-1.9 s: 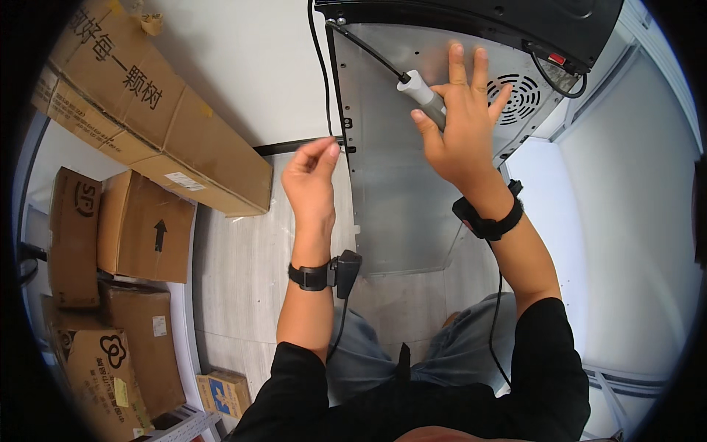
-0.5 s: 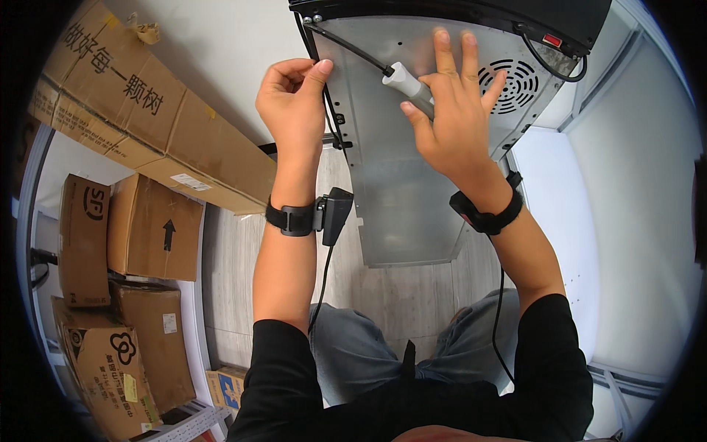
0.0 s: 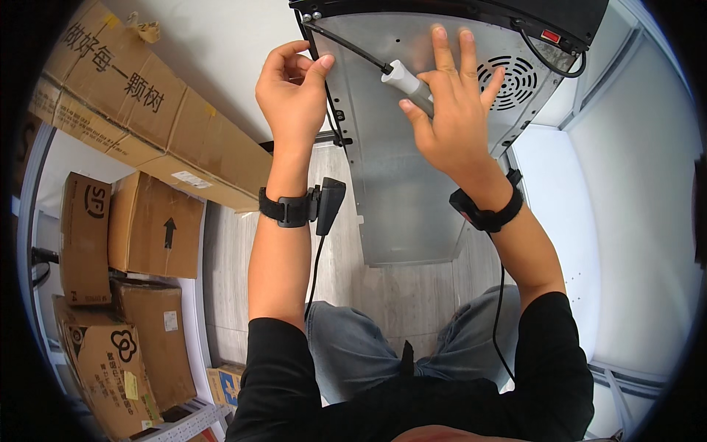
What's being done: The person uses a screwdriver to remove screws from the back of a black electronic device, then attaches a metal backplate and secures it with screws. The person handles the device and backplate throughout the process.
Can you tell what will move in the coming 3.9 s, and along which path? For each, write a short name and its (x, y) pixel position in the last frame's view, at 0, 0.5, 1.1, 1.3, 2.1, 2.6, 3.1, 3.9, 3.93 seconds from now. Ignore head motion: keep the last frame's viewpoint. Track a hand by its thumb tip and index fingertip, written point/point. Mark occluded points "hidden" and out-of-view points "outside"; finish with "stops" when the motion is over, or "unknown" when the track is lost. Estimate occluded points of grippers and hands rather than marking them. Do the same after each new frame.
gray-handled screwdriver: (400, 77) (447, 92) (560, 159) (559, 151) (551, 142) (554, 132) (553, 135) (537, 144) (537, 144)
left hand: (329, 56)/(312, 50) (330, 64)/(299, 48) (529, 90)/(539, 99) (530, 87)/(535, 91) (530, 83)/(536, 85) (527, 80)/(533, 88) (529, 84)/(533, 92) stops
right hand: (409, 99)/(428, 91) (449, 127)/(462, 101) (565, 205)/(582, 185) (564, 197)/(583, 181) (561, 181)/(584, 175) (570, 182)/(589, 175) (560, 180)/(597, 175) (555, 188)/(536, 203) (558, 188)/(535, 204)

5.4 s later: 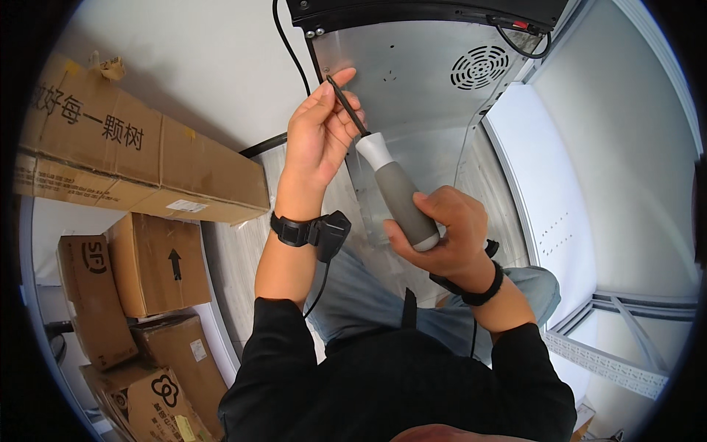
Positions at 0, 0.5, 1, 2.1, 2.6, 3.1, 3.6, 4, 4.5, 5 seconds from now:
gray-handled screwdriver: (374, 151) (369, 150) (370, 144) (354, 148) (368, 150) (360, 154) (415, 177) (574, 207) (579, 249) (564, 263)
left hand: (325, 85)/(352, 72) (323, 82)/(351, 72) (326, 82)/(355, 74) (330, 89)/(346, 92) (337, 87)/(356, 72) (338, 83)/(352, 70) (384, 112)/(385, 106) (514, 184)/(513, 180) (541, 222)/(540, 217) (563, 234)/(563, 228)
right hand: (390, 221)/(421, 196) (378, 220)/(410, 199) (362, 227)/(407, 183) (360, 227)/(364, 189) (366, 228)/(390, 174) (378, 215)/(380, 177) (441, 217)/(433, 183) (585, 227)/(578, 219) (579, 260)/(575, 256) (564, 271)/(560, 268)

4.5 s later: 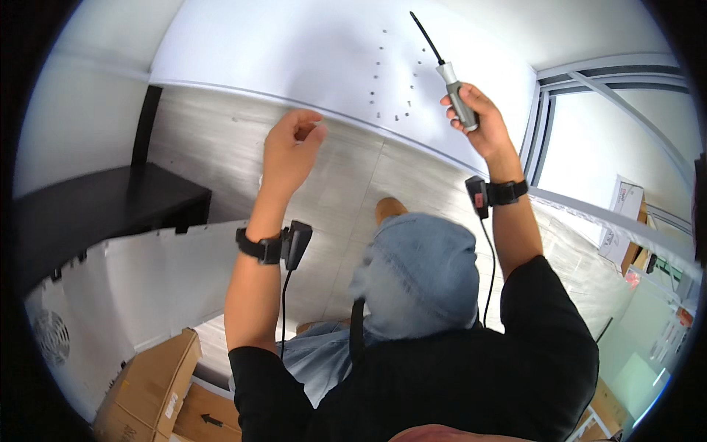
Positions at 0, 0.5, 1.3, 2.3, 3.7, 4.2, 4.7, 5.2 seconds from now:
gray-handled screwdriver: (447, 74) (452, 95) (347, 96) (92, 258) (97, 290) (94, 291) (90, 290) (85, 293)
small silver screw: hidden (415, 54) (259, 88) (68, 262) (50, 278) (49, 279) (48, 282) (48, 287)
left hand: (322, 129)/(318, 119) (415, 59)/(409, 51) (252, 93)/(262, 88) (66, 265)/(70, 254) (61, 256)/(64, 242) (63, 257)/(66, 246) stops
right hand: (462, 90)/(451, 88) (462, 107)/(453, 106) (372, 107)/(357, 89) (125, 278)/(90, 263) (129, 333)/(102, 328) (139, 338)/(102, 329) (127, 338)/(97, 312) (128, 342)/(90, 341)

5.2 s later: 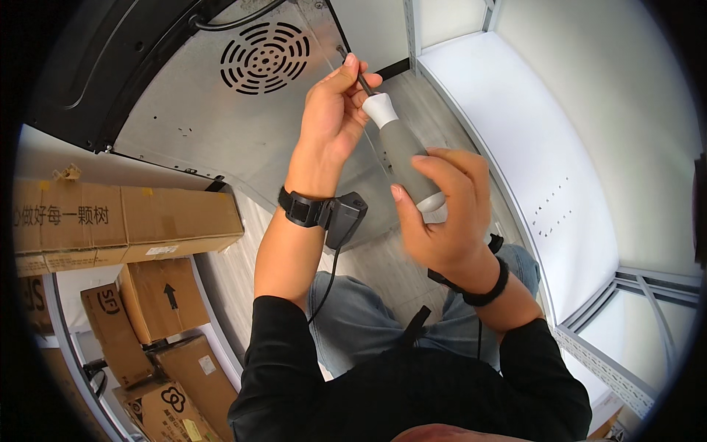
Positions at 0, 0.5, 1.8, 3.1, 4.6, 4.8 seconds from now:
gray-handled screwdriver: (380, 110) (374, 114) (454, 119) (566, 214) (274, 211) (250, 224)
small silver screw: hidden hidden hidden (551, 169) (223, 155) (212, 159)
left hand: (347, 58)/(362, 65) (346, 62)/(361, 67) (410, 76)/(409, 73) (554, 162)/(552, 162) (216, 157)/(228, 152) (206, 162)/(219, 158)
right hand: (395, 184)/(424, 146) (382, 196)/(411, 145) (475, 160)/(490, 137) (567, 227)/(567, 223) (295, 254)/(300, 224) (262, 266)/(270, 240)

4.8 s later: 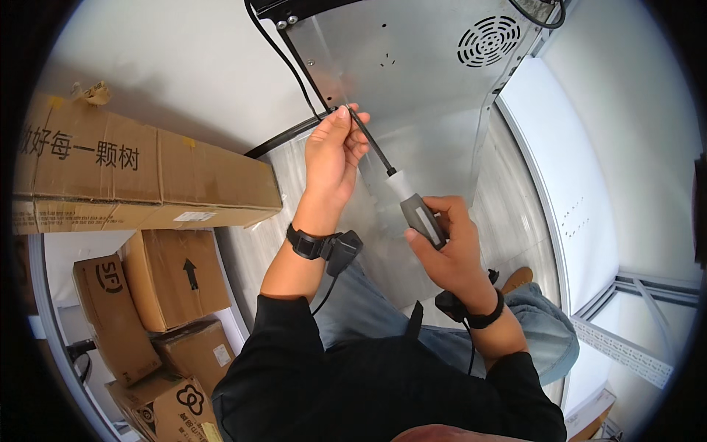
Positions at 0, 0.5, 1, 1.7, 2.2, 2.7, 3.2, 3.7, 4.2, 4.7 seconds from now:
gray-handled screwdriver: (400, 186) (374, 185) (370, 182) (367, 178) (366, 176) (370, 173) (365, 172) (369, 170) (371, 166) (369, 177)
small silver screw: (348, 106) (337, 96) (333, 96) (334, 97) (333, 97) (333, 97) (331, 98) (335, 96) (332, 97) (328, 97)
left hand: (341, 108)/(356, 108) (330, 103)/(345, 99) (332, 100)/(345, 101) (336, 108)/(356, 112) (336, 105)/(354, 111) (344, 107)/(353, 118) (343, 110)/(355, 118) (335, 107)/(359, 92) (336, 103)/(355, 92) (333, 104)/(353, 93)
right hand: (410, 232)/(426, 205) (374, 234)/(394, 210) (372, 230)/(393, 207) (368, 229)/(386, 210) (371, 232)/(388, 213) (368, 231)/(393, 202) (388, 207)/(371, 215) (398, 202)/(367, 211) (390, 209)/(375, 199) (396, 218)/(372, 220)

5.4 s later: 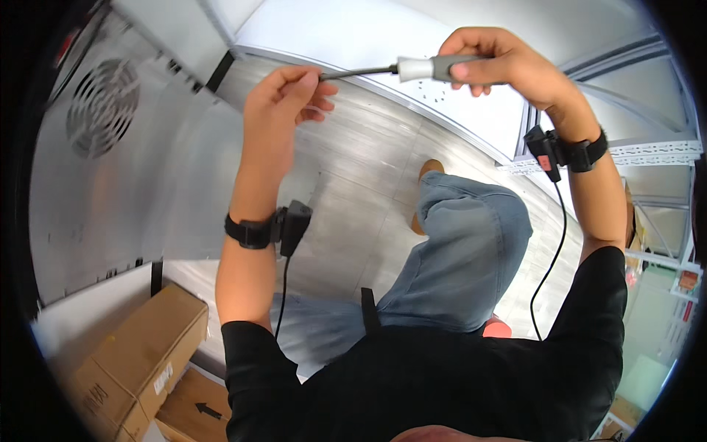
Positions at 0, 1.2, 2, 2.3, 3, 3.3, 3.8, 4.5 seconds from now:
gray-handled screwdriver: (414, 69) (477, 98) (377, 85) (340, 76) (303, 115) (269, 119) (267, 104) (267, 96)
small silver screw: hidden hidden (311, 94) (276, 107) (237, 111) (207, 97) (200, 75) (201, 74)
left hand: (308, 78)/(319, 77) (445, 74)/(441, 74) (304, 93)/(313, 92) (264, 106)/(275, 105) (229, 111)/(242, 109) (204, 103)/(213, 95) (208, 79)/(216, 71) (219, 78)/(224, 66)
right hand: (449, 77)/(441, 72) (485, 105)/(481, 103) (395, 82)/(385, 78) (363, 72)/(351, 64) (336, 126)/(327, 106) (301, 142)/(297, 117) (295, 133)/(293, 109) (296, 117)/(292, 100)

